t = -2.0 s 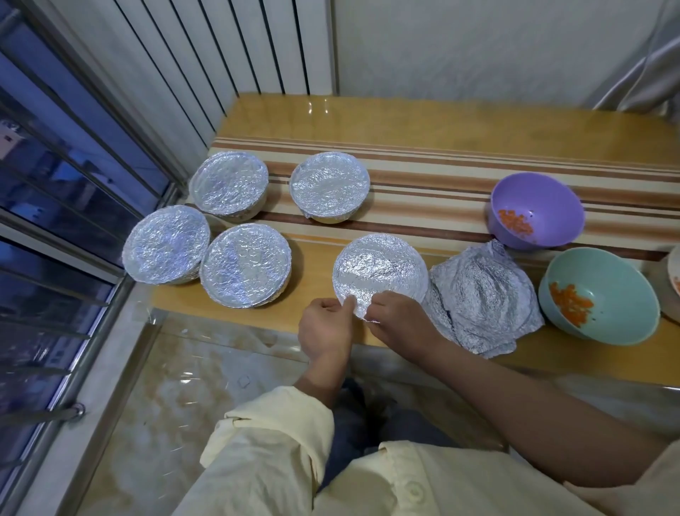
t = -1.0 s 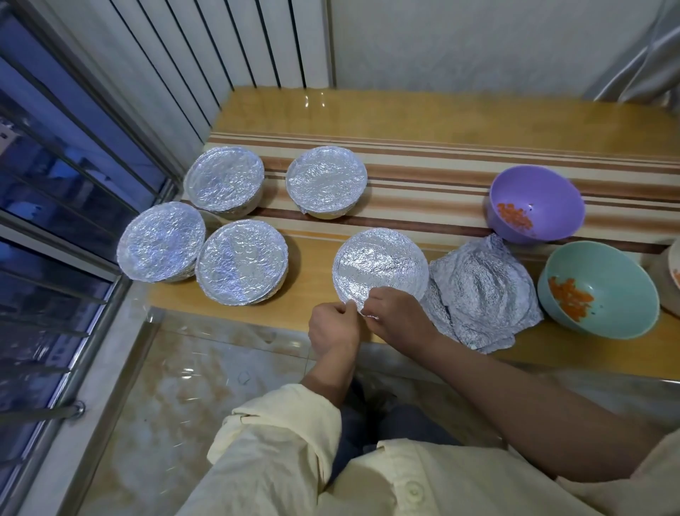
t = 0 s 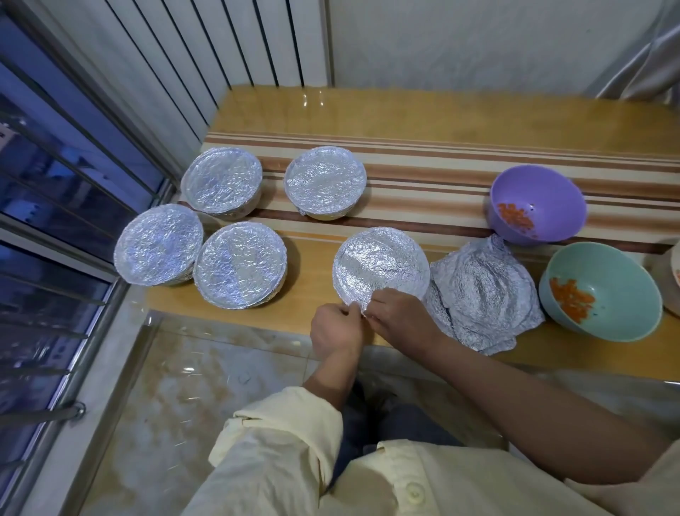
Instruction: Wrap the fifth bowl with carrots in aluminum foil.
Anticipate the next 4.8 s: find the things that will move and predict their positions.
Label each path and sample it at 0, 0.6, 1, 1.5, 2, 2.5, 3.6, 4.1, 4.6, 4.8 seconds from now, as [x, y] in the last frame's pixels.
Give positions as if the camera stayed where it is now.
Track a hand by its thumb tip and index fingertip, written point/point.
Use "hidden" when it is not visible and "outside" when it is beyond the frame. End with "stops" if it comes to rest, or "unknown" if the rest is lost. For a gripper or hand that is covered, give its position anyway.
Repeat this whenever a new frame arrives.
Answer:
left hand: [354, 301]/[357, 321] [358, 294]/[361, 314] [350, 301]/[354, 309] [356, 290]/[350, 306] [356, 302]/[362, 319] [354, 304]/[355, 321] [357, 302]/[362, 314] stops

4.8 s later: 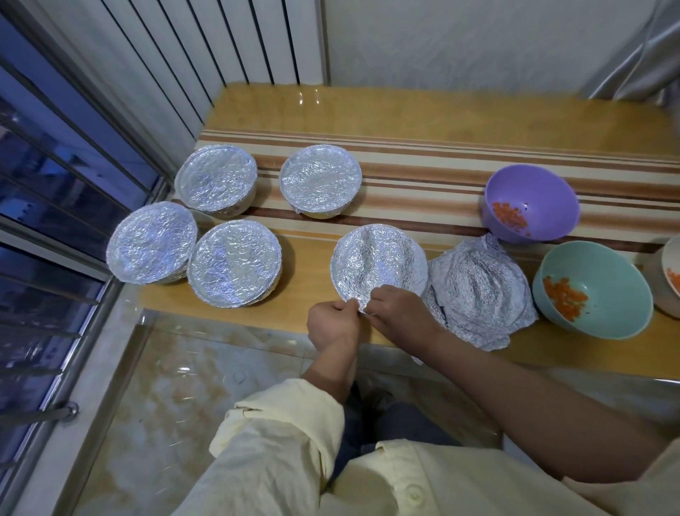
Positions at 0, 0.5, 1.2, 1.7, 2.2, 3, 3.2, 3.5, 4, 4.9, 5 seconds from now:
right hand: [373, 320]/[376, 320] [367, 304]/[374, 315] [377, 318]/[380, 315] [372, 312]/[378, 313] [372, 320]/[374, 310] [376, 318]/[380, 319] [375, 319]/[379, 320] [374, 315]/[379, 318] [370, 321]/[371, 319] [373, 313]/[378, 318] [373, 320]/[377, 321]

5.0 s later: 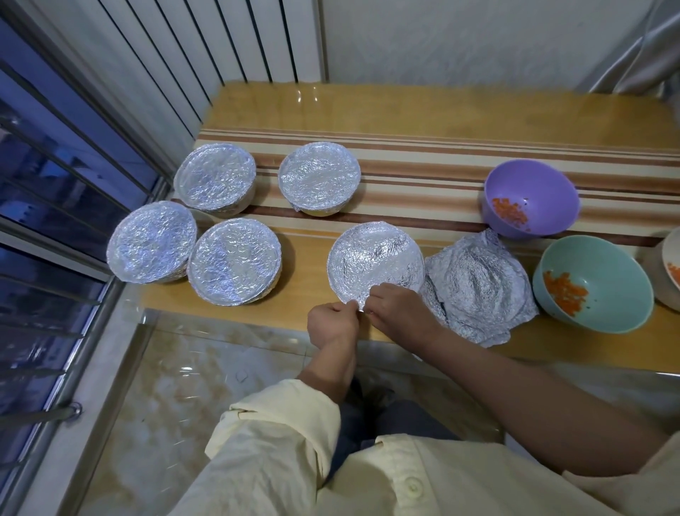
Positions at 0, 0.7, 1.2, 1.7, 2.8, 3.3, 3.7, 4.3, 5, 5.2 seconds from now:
left hand: [358, 302]/[361, 316] [350, 299]/[348, 307] [354, 300]/[357, 316] [353, 300]/[355, 314] [361, 293]/[365, 303] [355, 294]/[356, 307] [364, 292]/[362, 307] [363, 294]/[361, 301] [363, 296]/[365, 314] [356, 295]/[361, 308]

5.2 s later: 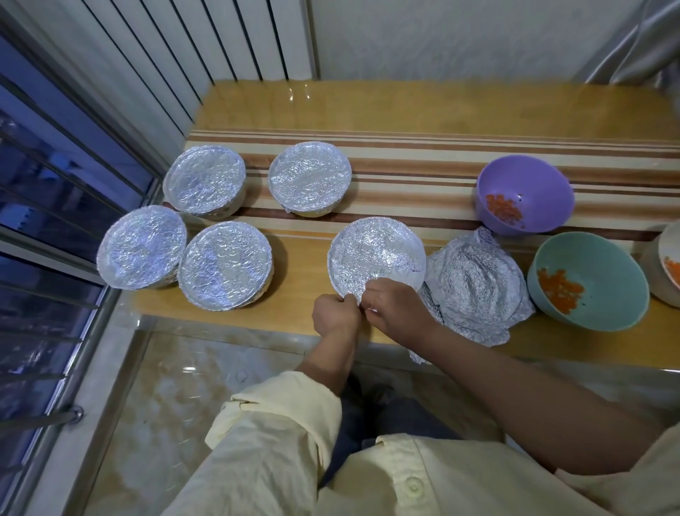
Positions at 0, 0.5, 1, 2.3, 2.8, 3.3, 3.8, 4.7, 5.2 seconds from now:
left hand: [349, 297]/[354, 310] [347, 293]/[349, 303] [352, 299]/[358, 318] [355, 291]/[352, 294] [346, 287]/[348, 292] [357, 280]/[358, 292] [346, 288]/[349, 303] [354, 290]/[357, 305] [349, 290]/[349, 307]
right hand: [370, 309]/[374, 312] [374, 323]/[375, 309] [368, 305]/[375, 313] [372, 310]/[371, 311] [371, 308]/[370, 307] [368, 306]/[367, 305] [380, 314]/[378, 308] [371, 307]/[375, 310] [380, 314]/[379, 312]

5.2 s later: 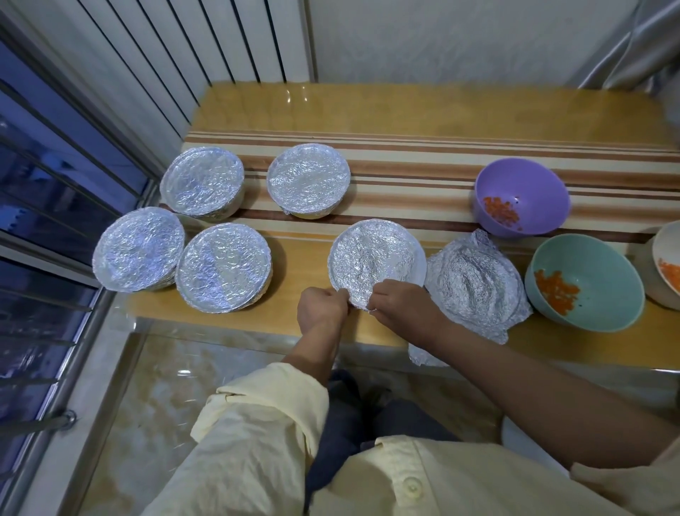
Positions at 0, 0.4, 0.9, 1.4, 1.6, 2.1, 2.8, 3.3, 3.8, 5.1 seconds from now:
foil-covered bowl: [377, 265] [378, 265] [374, 280] [366, 289] [364, 289] [364, 291] [367, 294] [367, 296] [357, 289] [348, 284]
left hand: [348, 292]/[348, 309] [355, 293]/[358, 312] [339, 302]/[338, 322] [322, 268]/[317, 259] [321, 267]/[327, 254] [332, 261]/[334, 257] [330, 262]/[340, 261] [333, 262]/[343, 262] [317, 266]/[329, 264] [304, 270]/[311, 265]
right hand: [379, 316]/[379, 314] [374, 310]/[375, 313] [352, 326]/[353, 320] [392, 253]/[387, 242] [392, 253]/[380, 249] [388, 243]/[382, 230] [363, 245]/[345, 240] [362, 247]/[344, 246] [387, 238]/[383, 228] [393, 254]/[390, 246]

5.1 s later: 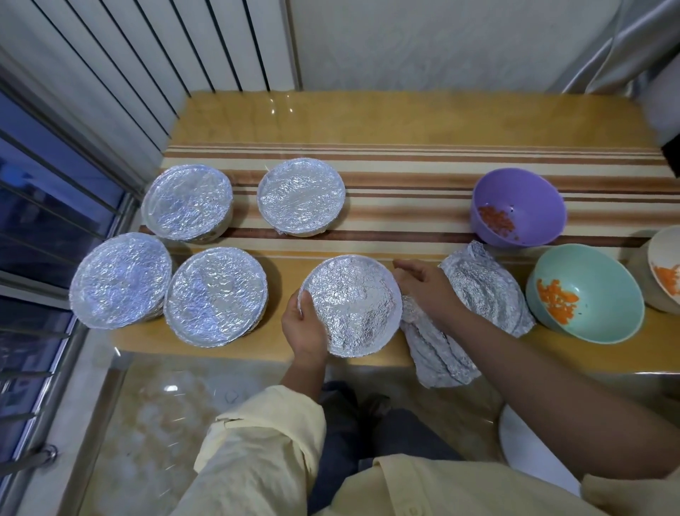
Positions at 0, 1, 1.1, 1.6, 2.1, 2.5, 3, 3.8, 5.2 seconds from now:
left hand: [303, 293]/[309, 287] [302, 296]/[303, 288] [301, 299]/[313, 297] [300, 301]/[312, 293] [295, 307]/[305, 300] [289, 320]/[295, 316] [295, 308]/[301, 294] stops
right hand: [395, 273]/[390, 263] [396, 291]/[398, 286] [398, 293]/[398, 287] [395, 294]/[393, 289] [392, 301]/[390, 307] [391, 289]/[382, 287] [393, 311]/[390, 310] [391, 312]/[393, 312] [410, 275]/[400, 277]

